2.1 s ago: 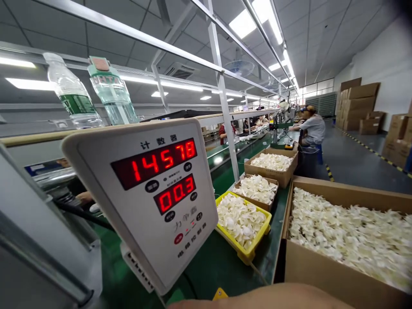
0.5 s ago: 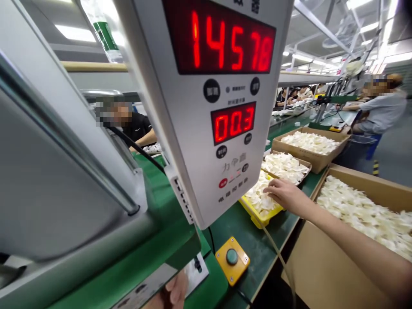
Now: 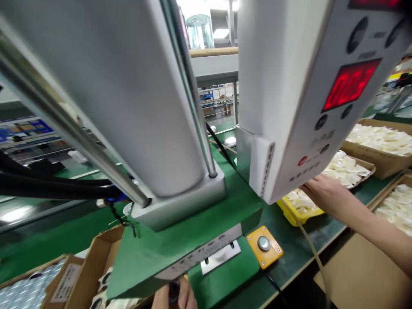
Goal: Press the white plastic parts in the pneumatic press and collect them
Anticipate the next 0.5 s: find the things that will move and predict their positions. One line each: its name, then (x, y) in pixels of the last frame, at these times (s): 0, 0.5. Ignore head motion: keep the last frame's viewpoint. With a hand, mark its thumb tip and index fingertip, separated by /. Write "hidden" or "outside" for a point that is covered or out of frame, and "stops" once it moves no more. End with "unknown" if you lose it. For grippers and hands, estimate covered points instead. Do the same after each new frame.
right hand: (297, 188)/(298, 191) (221, 241)/(209, 241)

